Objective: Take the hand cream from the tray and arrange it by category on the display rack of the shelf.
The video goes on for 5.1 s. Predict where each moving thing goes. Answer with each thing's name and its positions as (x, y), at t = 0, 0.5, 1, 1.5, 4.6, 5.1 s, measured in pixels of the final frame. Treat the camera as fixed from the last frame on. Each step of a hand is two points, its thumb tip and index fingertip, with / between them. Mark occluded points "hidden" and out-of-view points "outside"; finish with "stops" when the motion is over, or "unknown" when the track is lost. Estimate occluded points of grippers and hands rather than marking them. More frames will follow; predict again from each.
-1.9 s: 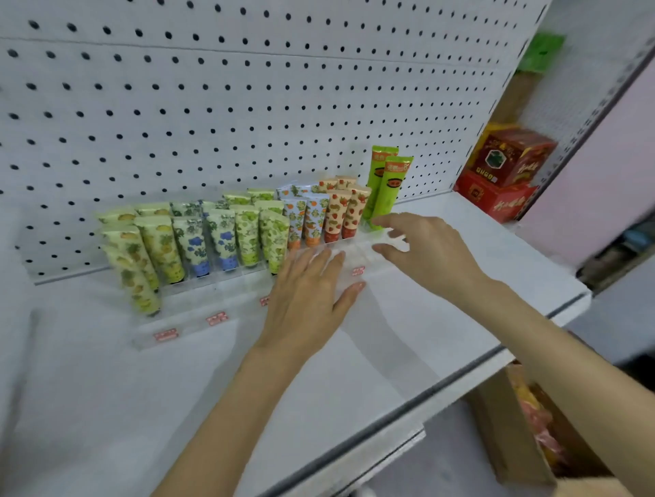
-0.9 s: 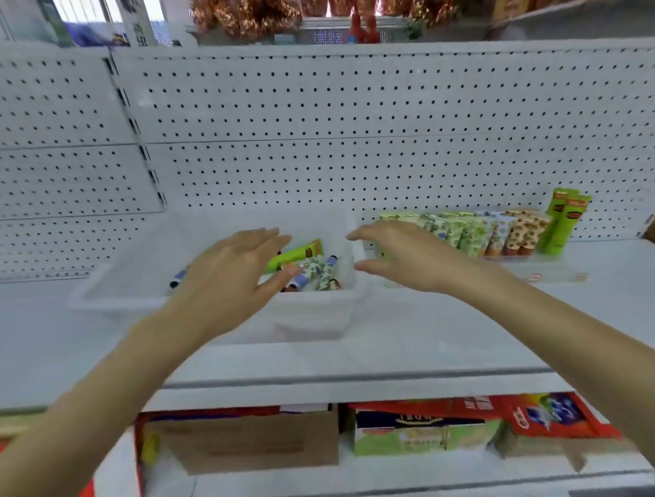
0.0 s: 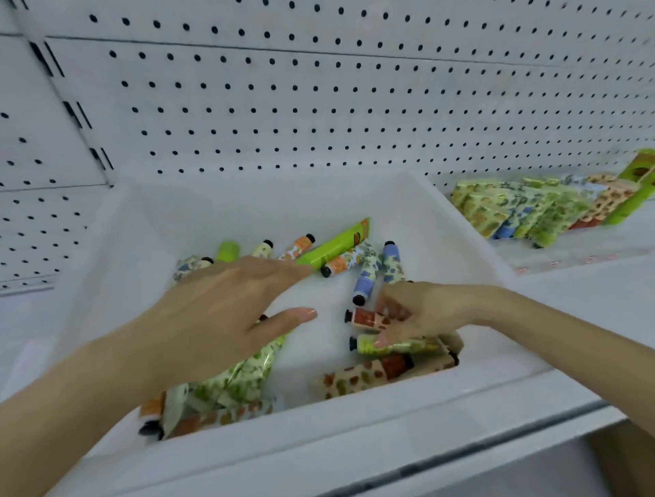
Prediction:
yellow-green pineapple hand cream tube: (395, 345) (391, 347) (365, 309) (324, 316) hidden (244, 278)
cream strawberry hand cream tube with red neck: (374, 321) (394, 325) (375, 274) (326, 273) hidden (269, 306)
blueberry hand cream tube with blue neck: (367, 275) (367, 275) hidden hidden (342, 313) (334, 271)
left hand: (311, 311)/(322, 259) (312, 305)/(314, 275) (303, 279)/(324, 250) (299, 282)/(299, 291) unknown
right hand: (372, 338)/(383, 315) (377, 363)/(406, 339) (350, 300)/(369, 313) (294, 298)/(297, 304) (340, 322)/(344, 304) (333, 265)/(337, 267)

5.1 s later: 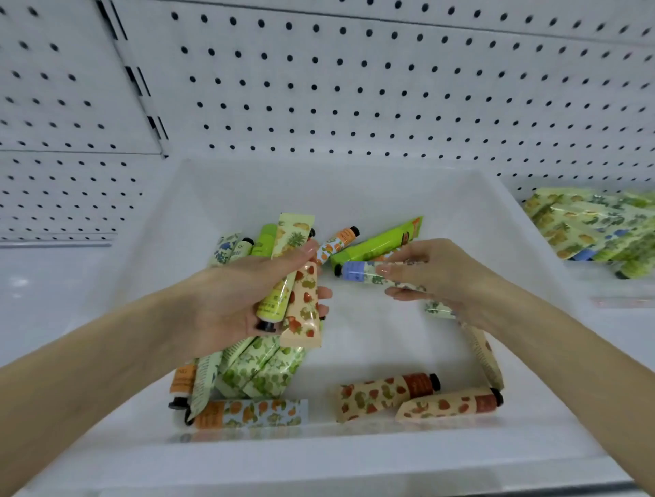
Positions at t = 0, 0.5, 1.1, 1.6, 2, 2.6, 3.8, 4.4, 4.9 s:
yellow-green pineapple hand cream tube: (283, 273) (268, 251) (248, 241) (262, 252) (262, 249) (260, 241) (260, 218) (259, 205) (263, 204)
cream strawberry hand cream tube with red neck: (304, 298) (297, 276) hidden hidden hidden hidden (280, 220) hidden hidden
blueberry hand cream tube with blue neck: (377, 274) (330, 249) (290, 255) (298, 272) (299, 270) (300, 261) (307, 236) (291, 233) (292, 238)
pale blue hand cream tube with orange print and neck: hidden hidden hidden (388, 268) (376, 281) (344, 254) (278, 265) (280, 269) (273, 272)
left hand: (318, 245)/(314, 280) (311, 221)/(313, 248) (307, 229)/(303, 236) (319, 247)/(315, 251) (317, 244)/(308, 247) (310, 230)/(312, 237) (311, 233)/(318, 241) (314, 253)/(312, 244) (314, 257)/(312, 246)
right hand: (377, 269)/(381, 270) (346, 264)/(338, 248) (326, 261)/(338, 247) (391, 271)/(389, 254) (372, 292)/(381, 270) (344, 256)/(338, 243) (284, 277)/(304, 266) (386, 232)/(393, 230) (378, 257)/(373, 237)

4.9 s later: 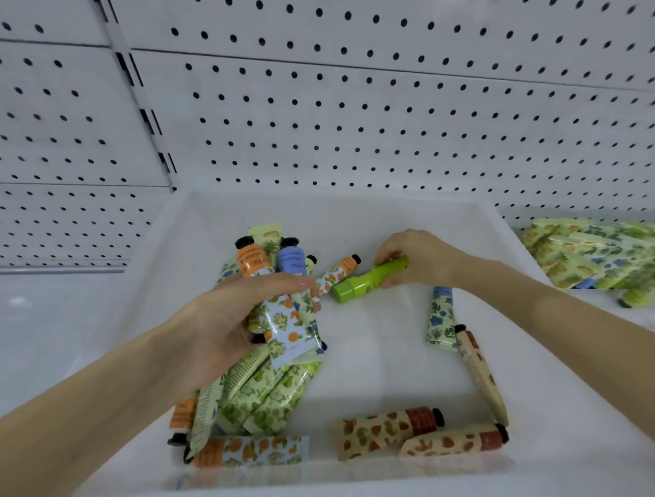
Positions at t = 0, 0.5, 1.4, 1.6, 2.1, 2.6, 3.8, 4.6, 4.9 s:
yellow-green pineapple hand cream tube: (267, 240) (265, 229) outside outside outside outside outside outside outside
blueberry hand cream tube with blue neck: (295, 273) (294, 266) outside outside outside outside outside outside outside
pale blue hand cream tube with orange print and neck: (275, 304) (273, 295) outside outside outside outside outside outside outside
large lime-green hand cream tube: (374, 278) (393, 267) outside outside outside outside outside outside outside
left hand: (317, 294)/(314, 279) (319, 281)/(311, 268) outside outside outside outside outside outside outside
right hand: (379, 285)/(375, 264) (382, 263)/(392, 277) outside outside outside outside outside outside outside

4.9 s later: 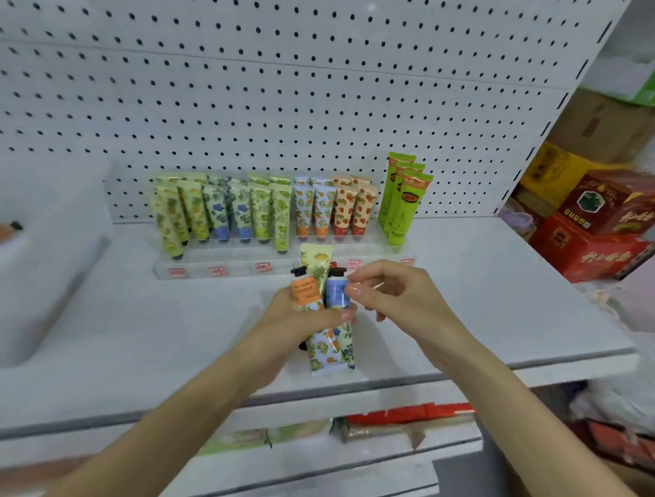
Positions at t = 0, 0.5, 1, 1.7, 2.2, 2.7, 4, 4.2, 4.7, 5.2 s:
yellow-green pineapple hand cream tube: (316, 266) (219, 261) (155, 241) (154, 240) (158, 241) (161, 240) (235, 271) (271, 269) (300, 269) (300, 268)
cream strawberry hand cream tube with red neck: (333, 256) (233, 281) (172, 258) (165, 253) (168, 255) (172, 258) (282, 254) (342, 231) (348, 202) (341, 215)
blueberry hand cream tube with blue neck: (341, 313) (276, 291) (260, 253) (217, 215) (218, 220) (218, 221) (215, 227) stops
pale blue hand cream tube with orange print and neck: (316, 321) (221, 317) (157, 280) (155, 278) (159, 280) (162, 279) (218, 296) (252, 291) (276, 284) (276, 284)
left hand: (361, 322)/(357, 292) (260, 310)/(264, 285) (183, 272)/(200, 253) (180, 272)/(196, 248) (183, 271)/(198, 248) (182, 270)/(202, 252) (246, 275)/(264, 266) (282, 271)/(294, 263) (306, 272)/(315, 266) (305, 273)/(314, 265)
right hand: (343, 287)/(346, 282) (277, 243)/(265, 259) (242, 261)/(241, 237) (207, 207)/(225, 220) (207, 216)/(218, 220) (214, 211)/(218, 204) (313, 257)/(306, 258) (368, 237)/(359, 238) (360, 193)/(364, 189) (348, 208)/(351, 201)

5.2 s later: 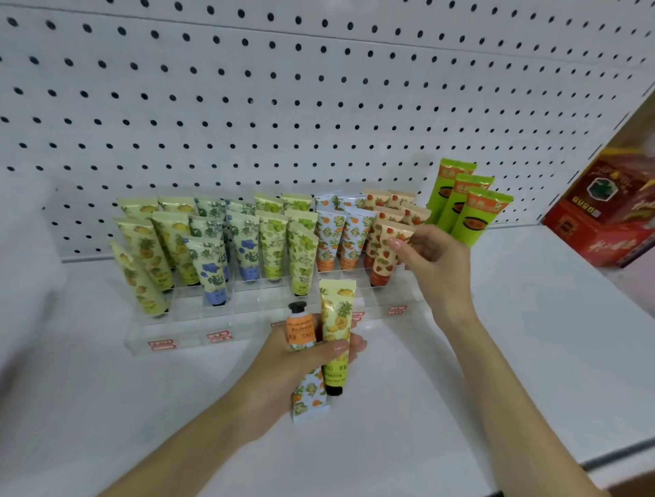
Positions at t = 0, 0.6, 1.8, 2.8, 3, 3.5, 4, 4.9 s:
yellow-green pineapple hand cream tube: (337, 334) (337, 335) (227, 355) (152, 272) (154, 275) (160, 278) (157, 280) (166, 273)
pale blue hand cream tube with orange print and neck: (306, 361) (306, 363) (159, 400) (93, 352) (89, 353) (88, 354) (82, 355) (125, 355)
left hand: (346, 346)/(355, 327) (348, 349)/(356, 329) (202, 385)/(223, 353) (123, 308)/(108, 276) (125, 309)/(106, 277) (121, 313)/(108, 282) (117, 310)/(97, 286) (102, 303)/(161, 276)
right hand: (390, 238)/(397, 231) (384, 253)/(393, 247) (227, 337)/(234, 332) (143, 253)/(164, 223) (144, 255)/(163, 229) (148, 256)/(166, 230) (151, 254)/(161, 227) (152, 395)/(154, 394)

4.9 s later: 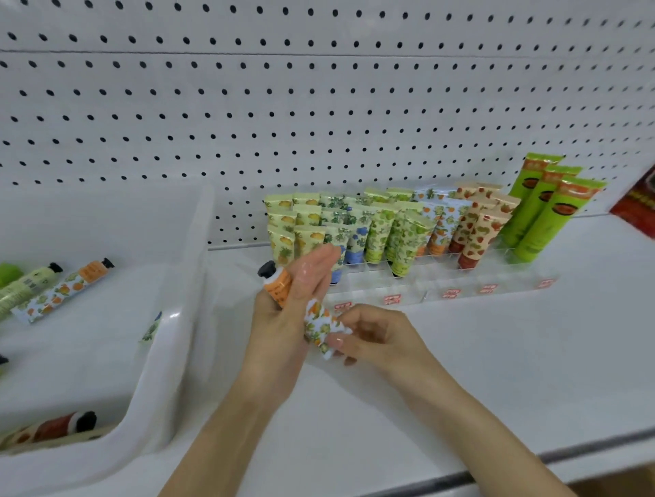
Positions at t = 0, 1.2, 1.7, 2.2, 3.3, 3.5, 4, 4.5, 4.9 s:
pale blue hand cream tube with orange print and neck: (306, 310) (435, 240) (434, 242) (438, 242) hidden hidden hidden hidden hidden
left hand: (316, 264)/(333, 250) (442, 328)/(418, 287) (443, 329)/(419, 287) (439, 323)/(421, 284) outside outside outside outside outside
right hand: (325, 341)/(328, 340) (433, 225)/(433, 211) (437, 225)/(435, 213) (464, 240)/(460, 215) outside outside outside/(37, 301) outside outside

